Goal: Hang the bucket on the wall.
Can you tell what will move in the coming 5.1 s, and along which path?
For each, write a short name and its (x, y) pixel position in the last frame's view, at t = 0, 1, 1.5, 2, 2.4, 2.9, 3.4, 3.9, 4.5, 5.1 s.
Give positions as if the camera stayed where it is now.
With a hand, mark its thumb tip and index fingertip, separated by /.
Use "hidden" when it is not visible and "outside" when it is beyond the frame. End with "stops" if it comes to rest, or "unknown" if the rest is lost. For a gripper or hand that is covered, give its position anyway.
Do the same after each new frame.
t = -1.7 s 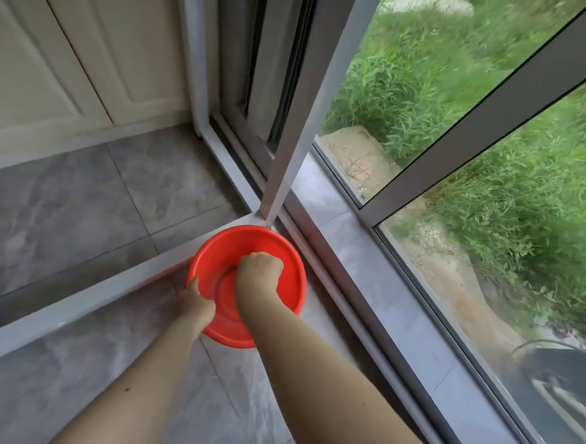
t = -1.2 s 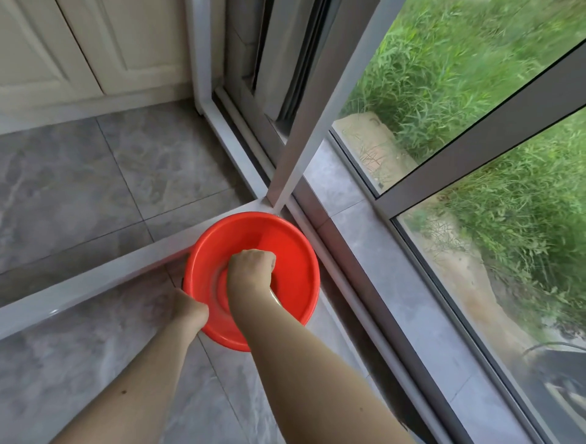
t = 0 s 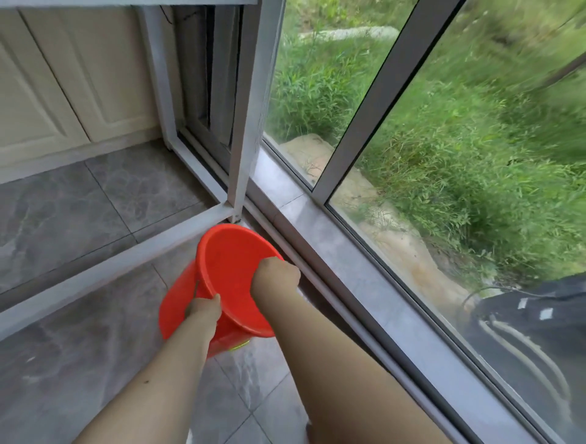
red plastic bucket: (223, 288) (172, 367) outside outside outside outside outside outside outside outside
gray long-handled dustpan: hidden (289, 423) outside outside outside outside outside outside outside outside
left hand: (217, 293)/(211, 303) outside unknown
right hand: (269, 281)/(264, 276) outside unknown

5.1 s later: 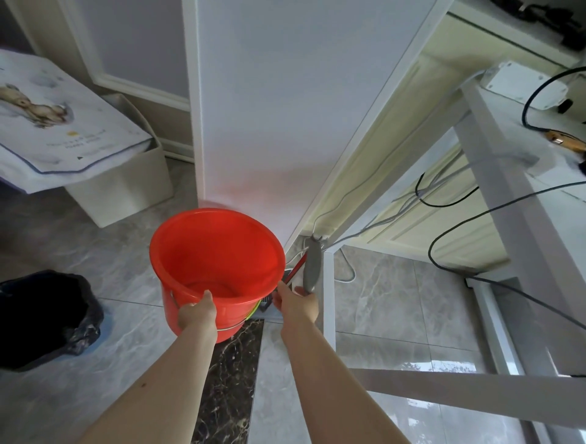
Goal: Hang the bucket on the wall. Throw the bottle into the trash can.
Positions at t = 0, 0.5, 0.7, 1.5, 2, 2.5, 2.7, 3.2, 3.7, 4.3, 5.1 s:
red plastic bucket: (216, 270) (208, 267) (204, 273) (216, 276) (211, 275) (205, 268) (205, 268) (205, 268) hidden hidden hidden
left hand: (207, 291)/(188, 297) (179, 289)/(166, 299) (178, 295)/(169, 303) (195, 311)/(193, 310) (191, 325)/(197, 322) (231, 343)/(235, 342) (265, 372)/(270, 366) outside outside outside outside
right hand: (276, 287)/(286, 290) (209, 290)/(223, 287) (210, 290)/(211, 291) (216, 303)/(222, 303) (217, 301)/(224, 302) (254, 340)/(248, 341) (286, 380)/(281, 379) outside outside outside outside

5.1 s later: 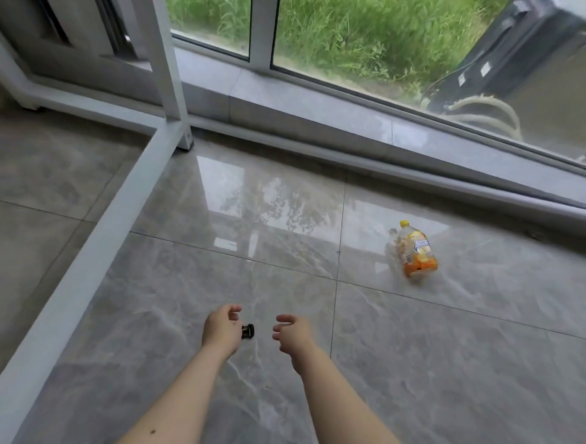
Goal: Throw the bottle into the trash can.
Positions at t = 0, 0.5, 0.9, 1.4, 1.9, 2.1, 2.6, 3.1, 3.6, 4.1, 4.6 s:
small black clip: (247, 331) (247, 331) (247, 331) (248, 333) (274, 296) (310, 273) (400, 246) (411, 235) (411, 244) (406, 248) (437, 223)
plastic bottle with yellow-orange label: (416, 250) (416, 250) (416, 250) (416, 250) (416, 250) (416, 250) (416, 250) (416, 250) (414, 251) (404, 259) (434, 241)
left hand: (235, 321)/(237, 310) (240, 316)/(245, 309) (246, 334)/(240, 319) (247, 337)/(243, 327) (271, 301)/(268, 299) (306, 281)/(305, 279) (395, 248)/(397, 248) (411, 233)/(409, 235) (406, 241)/(407, 246) (400, 248)/(407, 255) (431, 220)/(442, 233)
right hand: (282, 331)/(277, 323) (269, 325)/(261, 320) (262, 328)/(255, 322) (259, 329)/(251, 327) (285, 302)/(279, 294) (318, 278)/(313, 274) (405, 252)/(399, 248) (417, 239)/(412, 237) (430, 250)/(433, 257) (419, 259)/(419, 267) (463, 235)/(463, 247)

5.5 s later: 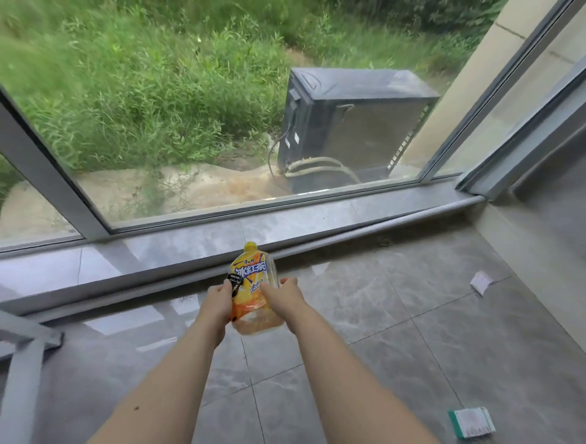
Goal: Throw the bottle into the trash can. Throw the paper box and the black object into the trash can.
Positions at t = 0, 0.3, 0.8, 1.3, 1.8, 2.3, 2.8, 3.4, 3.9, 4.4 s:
small black clip: (235, 280) (208, 299) outside hidden hidden hidden hidden hidden hidden hidden
plastic bottle with yellow-orange label: (254, 289) (230, 298) outside outside hidden hidden hidden hidden hidden hidden
left hand: (226, 280)/(245, 289) (198, 299)/(220, 302) outside unknown
right hand: (261, 284)/(278, 283) (234, 294)/(254, 287) outside unknown

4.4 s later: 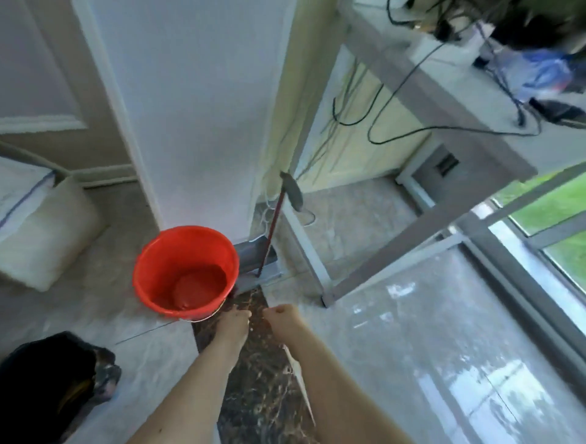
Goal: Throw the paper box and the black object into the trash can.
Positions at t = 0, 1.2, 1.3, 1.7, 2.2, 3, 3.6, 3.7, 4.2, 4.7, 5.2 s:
left hand: (249, 315)/(248, 315) outside outside outside outside outside outside outside outside outside outside
right hand: (263, 312)/(265, 323) outside outside outside unknown

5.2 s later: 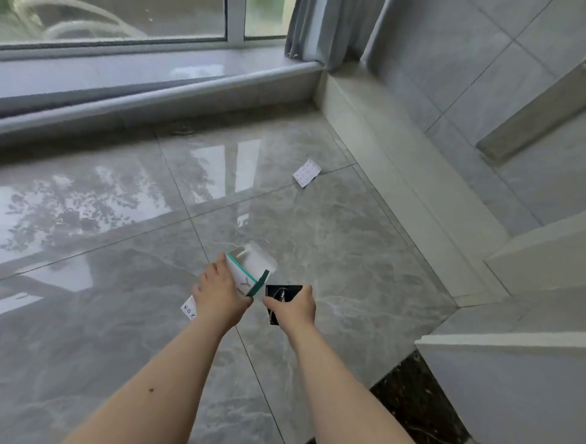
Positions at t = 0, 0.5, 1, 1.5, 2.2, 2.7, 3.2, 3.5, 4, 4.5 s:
white and teal paper box: (229, 282) (8, 322) outside hidden hidden hidden hidden hidden hidden hidden
flat black packet: (283, 300) (121, 307) outside hidden hidden hidden hidden hidden hidden hidden
left hand: (251, 287)/(217, 249) (10, 337)/outside unknown
right hand: (264, 298)/(289, 291) (49, 336)/(105, 296) unknown

